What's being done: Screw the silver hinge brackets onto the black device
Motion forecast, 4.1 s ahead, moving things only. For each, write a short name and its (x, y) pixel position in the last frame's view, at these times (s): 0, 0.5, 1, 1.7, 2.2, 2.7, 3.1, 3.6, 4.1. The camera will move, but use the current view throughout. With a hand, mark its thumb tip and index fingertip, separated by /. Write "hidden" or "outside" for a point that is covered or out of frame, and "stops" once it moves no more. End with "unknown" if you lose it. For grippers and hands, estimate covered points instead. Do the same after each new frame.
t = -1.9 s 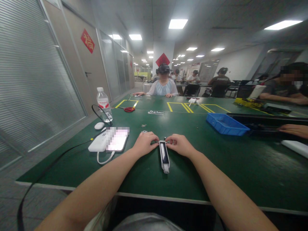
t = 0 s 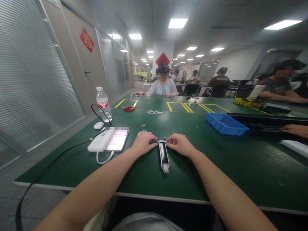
left hand: (157, 144)/(156, 143) (158, 144)/(157, 143) (157, 145)/(157, 142) (149, 142)/(157, 134) (144, 137)/(147, 126) (145, 135)/(145, 128) (143, 132)/(144, 133) (146, 127)/(146, 124) (149, 131)/(144, 130)
right hand: (167, 145)/(167, 143) (166, 145)/(166, 144) (167, 145)/(165, 143) (170, 145)/(166, 137) (170, 145)/(166, 139) stops

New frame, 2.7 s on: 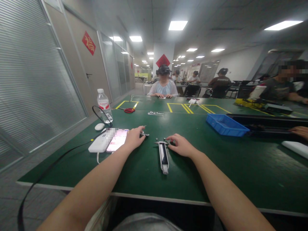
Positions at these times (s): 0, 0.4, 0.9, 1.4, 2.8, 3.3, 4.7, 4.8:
silver hinge bracket: (145, 135) (145, 133) (145, 130) (146, 132) (152, 144) (152, 143) (153, 146) (153, 146)
left hand: (145, 136)/(145, 129) (143, 133)/(144, 134) (146, 128)/(146, 125) (149, 132)/(144, 131) (154, 143)/(154, 141) (155, 147)/(158, 142) (144, 137)/(143, 136) (143, 136)/(143, 136)

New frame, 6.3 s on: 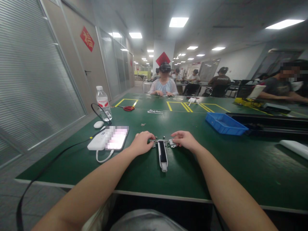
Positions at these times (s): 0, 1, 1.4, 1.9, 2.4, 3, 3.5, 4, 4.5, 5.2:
left hand: (152, 142)/(155, 141) (154, 143)/(155, 142) (154, 142)/(155, 142) (155, 142)/(156, 142) (149, 140)/(156, 134) (150, 142)/(156, 129) (150, 141)/(157, 130) (150, 141)/(157, 132) (151, 141)/(156, 128) (151, 140)/(156, 129)
right hand: (172, 141)/(172, 137) (169, 141)/(170, 138) (169, 141)/(168, 141) (170, 141)/(167, 142) (175, 140)/(166, 137) (177, 143)/(163, 132) (177, 143)/(165, 133) (177, 142)/(165, 135) (176, 142)/(165, 133) (175, 140)/(169, 135)

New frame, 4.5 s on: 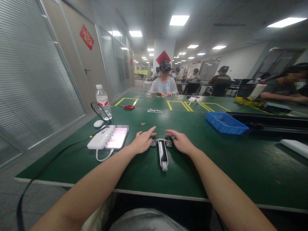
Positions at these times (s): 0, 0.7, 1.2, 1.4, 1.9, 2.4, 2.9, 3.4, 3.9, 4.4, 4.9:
left hand: (150, 140)/(156, 128) (151, 139)/(156, 128) (150, 138)/(154, 139) (148, 137)/(151, 138) (148, 138)/(150, 137) (150, 137)/(153, 135) (152, 141)/(155, 140) (153, 141)/(155, 140) (153, 141)/(154, 139) stops
right hand: (176, 141)/(165, 132) (175, 140)/(169, 135) (176, 141)/(169, 136) (176, 140)/(170, 136) (174, 140)/(170, 137) (174, 140)/(170, 138) (172, 141)/(167, 140) (170, 142)/(167, 143) stops

